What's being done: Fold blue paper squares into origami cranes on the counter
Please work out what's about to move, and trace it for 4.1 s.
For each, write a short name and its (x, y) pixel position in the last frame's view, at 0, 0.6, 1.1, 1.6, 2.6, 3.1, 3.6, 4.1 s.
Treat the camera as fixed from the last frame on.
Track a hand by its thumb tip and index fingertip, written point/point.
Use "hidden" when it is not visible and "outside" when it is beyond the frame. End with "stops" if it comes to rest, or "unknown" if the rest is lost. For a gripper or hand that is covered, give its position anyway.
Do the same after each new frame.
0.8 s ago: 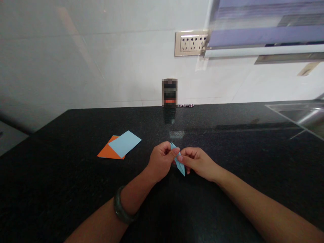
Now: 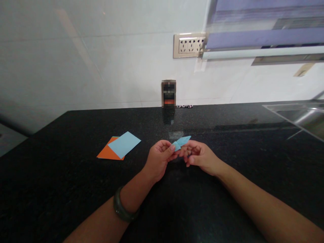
light blue origami crane: (179, 144) (183, 151) (182, 151) (180, 147) (179, 145) (180, 151) (176, 156) (178, 151)
left hand: (177, 146)/(172, 147) (183, 152)/(181, 148) (183, 155)/(183, 149) (181, 154)/(181, 153) (180, 149)/(173, 144) (184, 151)/(182, 153) (177, 147)/(176, 153) (179, 149)/(178, 157)
right hand: (187, 160)/(181, 152) (184, 152)/(179, 153) (185, 151)/(180, 150) (184, 153)/(180, 154) (179, 150)/(181, 145) (180, 153)/(184, 158) (175, 161)/(179, 162) (177, 159)/(182, 163)

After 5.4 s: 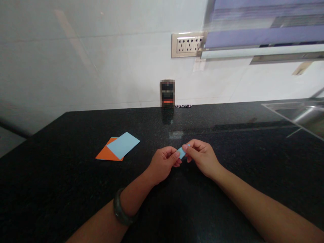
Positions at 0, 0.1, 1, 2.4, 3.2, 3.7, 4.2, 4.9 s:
light blue origami crane: (181, 153) (181, 153) (178, 145) (183, 149) (182, 148) (180, 148) (177, 147) (177, 145)
left hand: (182, 153)/(181, 158) (182, 153)/(181, 157) (177, 147)/(177, 153) (176, 151)/(177, 151) (176, 152)/(178, 152) (180, 151)/(182, 153) (180, 149)/(179, 153) (179, 149)/(179, 150)
right hand: (183, 146)/(184, 152) (183, 146)/(186, 152) (180, 151)/(181, 153) (185, 151)/(182, 152) (183, 152)/(181, 154) stops

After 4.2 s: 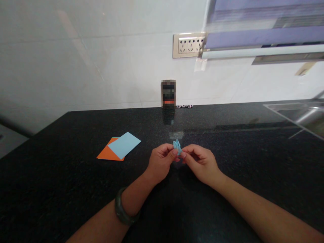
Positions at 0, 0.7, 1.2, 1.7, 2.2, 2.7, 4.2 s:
left hand: (180, 150)/(180, 154) (180, 150)/(180, 151) (181, 151)/(180, 153) (184, 156)/(185, 158) (181, 152)/(182, 158) (179, 147)/(180, 160) (182, 155)/(181, 157)
right hand: (182, 154)/(180, 156) (182, 152)/(181, 153) (181, 152)/(180, 154) (182, 150)/(182, 153) (183, 151)/(183, 154) (181, 152)/(184, 151) (180, 152)/(182, 150)

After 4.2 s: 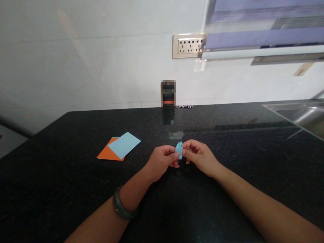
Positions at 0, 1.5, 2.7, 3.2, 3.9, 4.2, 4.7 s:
right hand: (180, 151)/(182, 149) (186, 155)/(180, 156) (181, 151)/(183, 152) (181, 154)/(186, 160) (183, 151)/(181, 151) (182, 151)/(184, 148) (183, 150)/(184, 152)

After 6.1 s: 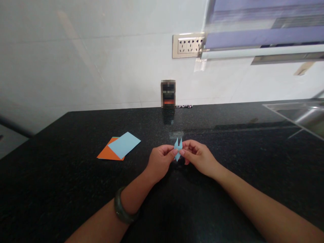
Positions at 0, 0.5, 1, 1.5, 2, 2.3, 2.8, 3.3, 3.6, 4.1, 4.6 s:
light blue origami crane: (178, 150) (179, 150) (179, 150) (176, 157) (176, 159) (176, 160) (175, 157) (174, 158) (174, 158) (176, 157) (179, 148)
right hand: (179, 151)/(179, 149) (180, 151)/(182, 153) (179, 152)/(184, 157) (181, 150)/(181, 149) (181, 156)/(183, 153) (183, 156)/(186, 156) (184, 156)/(181, 156) (184, 156)/(181, 158) (185, 157)/(181, 158) (181, 154)/(181, 157) (185, 148)/(185, 153)

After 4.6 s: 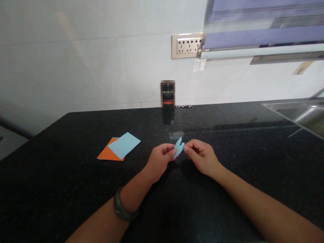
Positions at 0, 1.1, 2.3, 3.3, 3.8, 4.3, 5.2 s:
light blue origami crane: (179, 148) (177, 147) (173, 152) (177, 151) (181, 152) (179, 150) (180, 149)
left hand: (179, 150)/(179, 149) (180, 151)/(179, 147) (180, 152)/(179, 155) (181, 151)/(176, 152) (179, 151)/(180, 157) (176, 148)/(176, 153) (175, 147)/(175, 153)
right hand: (185, 148)/(185, 153) (182, 150)/(183, 154) (181, 156)/(182, 161) (179, 153)/(176, 150) (183, 150)/(184, 155) (183, 147)/(186, 152) (184, 146)/(186, 150)

